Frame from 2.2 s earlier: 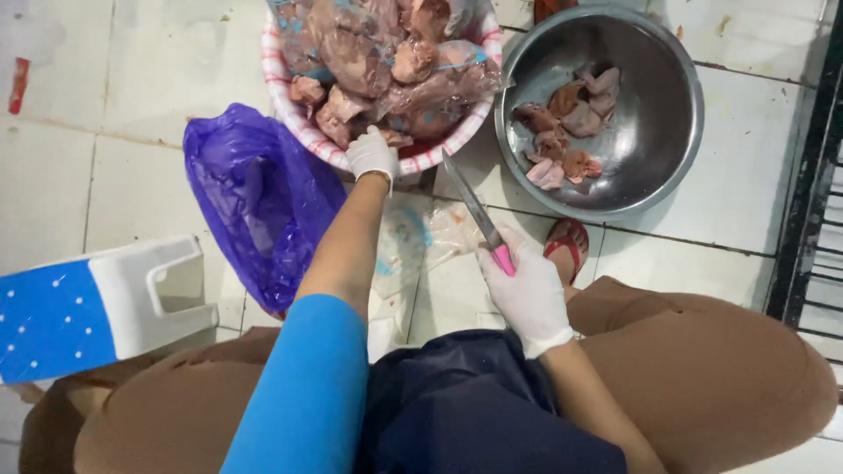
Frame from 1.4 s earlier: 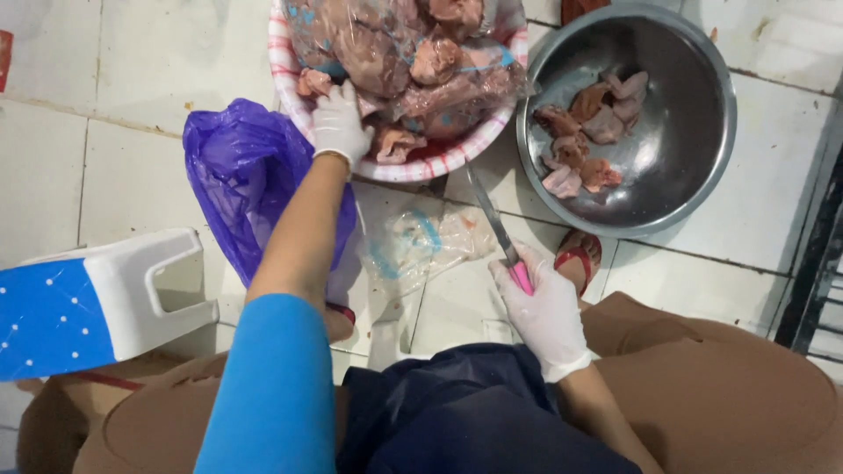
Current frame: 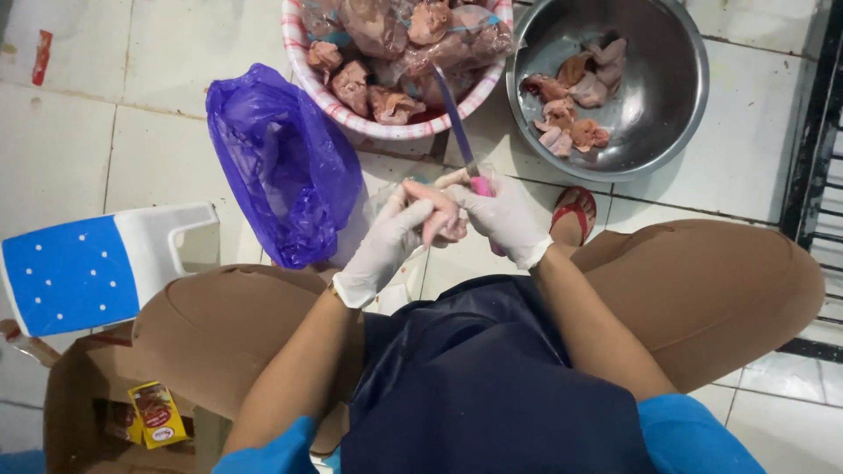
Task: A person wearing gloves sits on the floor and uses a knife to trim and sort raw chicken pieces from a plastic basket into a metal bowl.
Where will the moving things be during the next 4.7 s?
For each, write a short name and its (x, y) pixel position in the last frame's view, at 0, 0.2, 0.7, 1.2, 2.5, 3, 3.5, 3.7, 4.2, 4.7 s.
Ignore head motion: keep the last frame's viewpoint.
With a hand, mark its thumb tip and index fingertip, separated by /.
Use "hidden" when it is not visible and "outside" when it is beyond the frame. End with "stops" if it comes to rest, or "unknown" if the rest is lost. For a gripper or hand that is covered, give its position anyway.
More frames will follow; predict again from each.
knife with pink handle: (465, 150) (462, 191) (486, 139) (473, 152) (492, 148) (508, 132) (490, 147) (506, 137) (499, 141) (479, 149)
raw chicken wing: (439, 213) (426, 199) (452, 177) (446, 183) (430, 163) (434, 164) (441, 178) (445, 178) (458, 186) (448, 190)
left hand: (443, 198)/(443, 193) (430, 205)/(432, 191) (423, 195)/(435, 157) (449, 190)/(447, 163) (419, 163)/(421, 156) (417, 167)/(421, 155) (441, 158)/(443, 148) (434, 172)/(411, 157) (481, 211)/(475, 167) (461, 180)/(461, 176)
right hand: (440, 190)/(434, 176) (414, 223)/(417, 187) (471, 173)/(476, 183) (458, 179)/(467, 195) (463, 167)/(467, 189) (482, 161)/(485, 164) (469, 176)/(472, 183) (475, 167)/(475, 183) (469, 170)/(473, 187) (477, 188)/(461, 162)

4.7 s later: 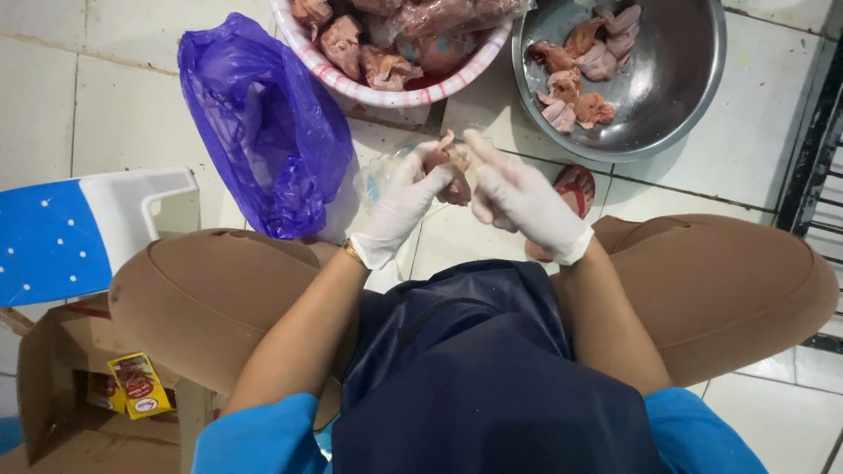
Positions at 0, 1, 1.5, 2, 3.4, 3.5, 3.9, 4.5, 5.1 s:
knife with pink handle: (484, 126) (442, 140) (454, 141) (424, 164) (453, 156) (454, 156) (466, 148) (490, 126) (513, 120)
raw chicken wing: (449, 171) (439, 179) (426, 170) (422, 182) (397, 187) (404, 189) (440, 188) (441, 169) (445, 156)
left hand: (463, 160)/(463, 155) (461, 171)/(462, 181) (443, 169)/(450, 159) (432, 169)/(426, 183) (411, 176)/(408, 166) (407, 177)/(416, 181) (428, 201)/(441, 215) (439, 161)/(439, 164) (432, 178)/(426, 139)
right hand: (481, 170)/(464, 139) (461, 164)/(465, 127) (478, 154)/(459, 187) (426, 182)/(432, 161) (455, 150)/(460, 182) (451, 157)/(449, 168) (430, 176)/(438, 179) (457, 153)/(458, 140) (464, 182)/(473, 167)

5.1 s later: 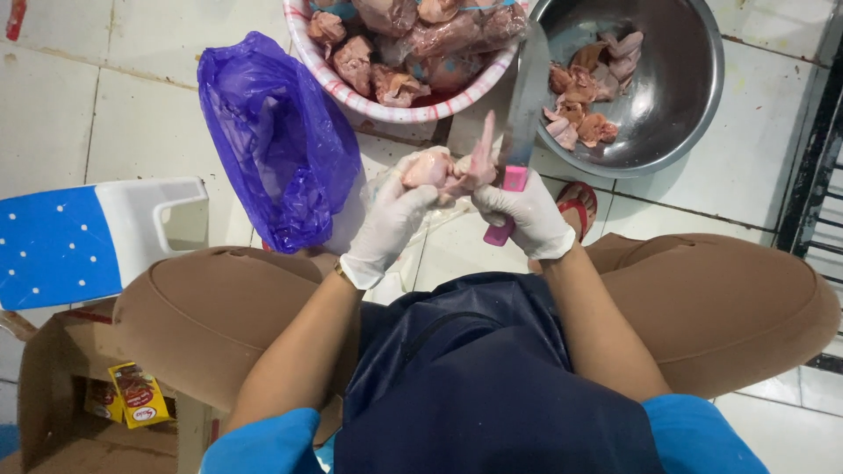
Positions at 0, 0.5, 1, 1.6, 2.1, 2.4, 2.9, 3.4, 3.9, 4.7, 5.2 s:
knife with pink handle: (520, 136) (531, 141) (498, 151) (494, 148) (480, 162) (502, 143) (492, 173) (512, 139) (519, 137) (583, 121) (557, 129)
raw chicken wing: (454, 169) (459, 181) (449, 170) (443, 178) (445, 192) (451, 185) (448, 182) (454, 185) (456, 184) (646, 83) (646, 83)
left hand: (442, 190)/(437, 152) (430, 204)/(428, 150) (451, 190)/(443, 169) (436, 168)/(436, 161) (442, 191)/(443, 184) (437, 182)/(437, 175) (433, 180)/(439, 158) (430, 172)/(436, 153) (434, 175)/(439, 150) (407, 91)/(393, 75) (361, 78)/(348, 48)
right hand: (473, 194)/(481, 180) (467, 203)/(472, 175) (450, 210)/(456, 174) (462, 179)/(461, 173) (457, 183)/(462, 196) (468, 186)/(476, 169) (444, 187)/(487, 130) (484, 168)/(489, 148) (480, 164)/(495, 144) (550, 143)/(565, 123) (533, 130)/(533, 125)

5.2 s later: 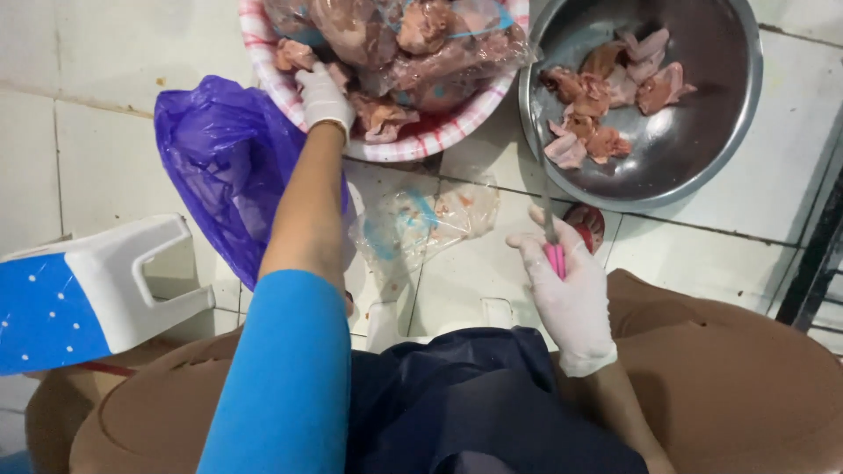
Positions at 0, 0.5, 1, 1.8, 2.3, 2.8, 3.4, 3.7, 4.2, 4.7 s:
knife with pink handle: (551, 230) (543, 229) (513, 217) (448, 280) (492, 251) (495, 253) (412, 309) (437, 268) (482, 223) (492, 204)
raw chicken piece with skin: (295, 55) (294, 56) (298, 56) (407, 318) (418, 314) (425, 301) (407, 316) (427, 304) (447, 297) (452, 286)
left hand: (337, 100)/(318, 67) (303, 58)/(298, 58) (302, 58)/(287, 61) (435, 333)/(423, 323) (404, 341)/(409, 312) (405, 297)/(409, 280) (422, 303)/(419, 292) (449, 308)/(439, 279) (446, 333)/(457, 301) (459, 324)/(470, 313)
right hand: (521, 237)/(524, 216) (522, 244)/(508, 238) (499, 246)/(484, 241) (398, 327)/(424, 321) (458, 283)/(468, 290) (457, 282)/(475, 244) (430, 329)/(429, 293) (455, 297)/(456, 261) (491, 250)/(494, 226) (495, 227)/(508, 205)

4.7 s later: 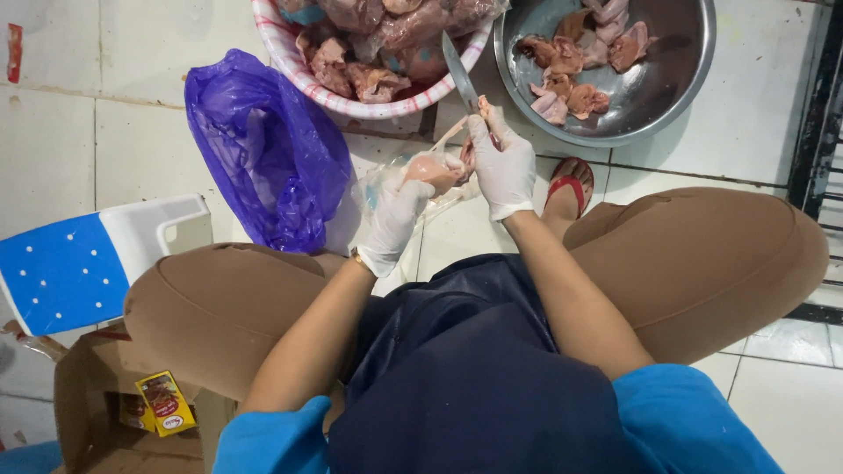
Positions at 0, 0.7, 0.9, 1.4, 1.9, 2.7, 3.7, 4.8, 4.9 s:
knife with pink handle: (472, 103) (465, 117) (455, 136) (466, 126) (416, 164) (448, 110) (431, 194) (439, 144) (428, 150)
raw chicken piece with skin: (440, 166) (435, 140) (442, 160) (439, 158) (419, 149) (443, 151) (354, 159) (381, 161) (378, 159)
left hand: (444, 176)/(453, 167) (436, 182)/(421, 148) (416, 190)/(420, 115) (435, 174)/(442, 172) (430, 170)/(421, 159) (440, 176)/(437, 164) (347, 145)/(348, 143) (344, 142)/(367, 135) (342, 143)/(365, 133)
right hand: (476, 121)/(486, 106) (482, 126)/(475, 157) (475, 148)/(487, 190) (483, 136)/(461, 161) (434, 188)/(434, 139) (455, 128)/(463, 111) (422, 186)/(432, 198) (431, 139)/(424, 153) (419, 148)/(421, 161)

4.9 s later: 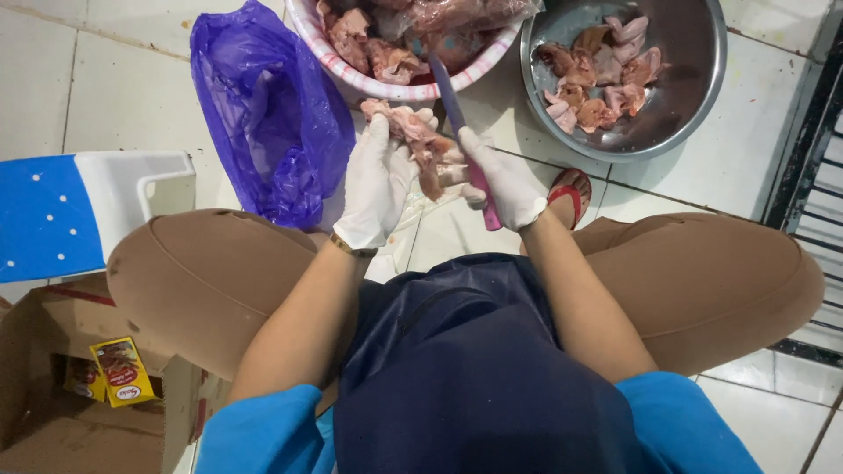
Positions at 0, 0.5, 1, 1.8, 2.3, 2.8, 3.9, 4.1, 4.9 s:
knife with pink handle: (462, 137) (492, 114) (548, 101) (499, 116) (486, 129) (443, 146) (440, 136) (441, 133) (458, 119)
raw chicken piece with skin: (414, 138) (430, 149) (455, 138) (439, 130) (429, 132) (449, 153) (445, 147) (448, 146) (441, 142)
left hand: (381, 115)/(403, 109) (407, 126)/(404, 125) (434, 162)/(452, 120) (433, 137)/(438, 103) (431, 129)/(432, 102) (455, 154)/(456, 178) (451, 163)/(436, 165) (457, 167)/(437, 170) (452, 156)/(432, 161)
right hand: (456, 134)/(450, 147) (462, 145)/(462, 143) (481, 137)/(497, 112) (440, 164)/(461, 141) (497, 140)/(497, 100) (455, 168)/(450, 136) (465, 160)/(457, 119) (461, 161)/(460, 127) (484, 147)/(463, 127)

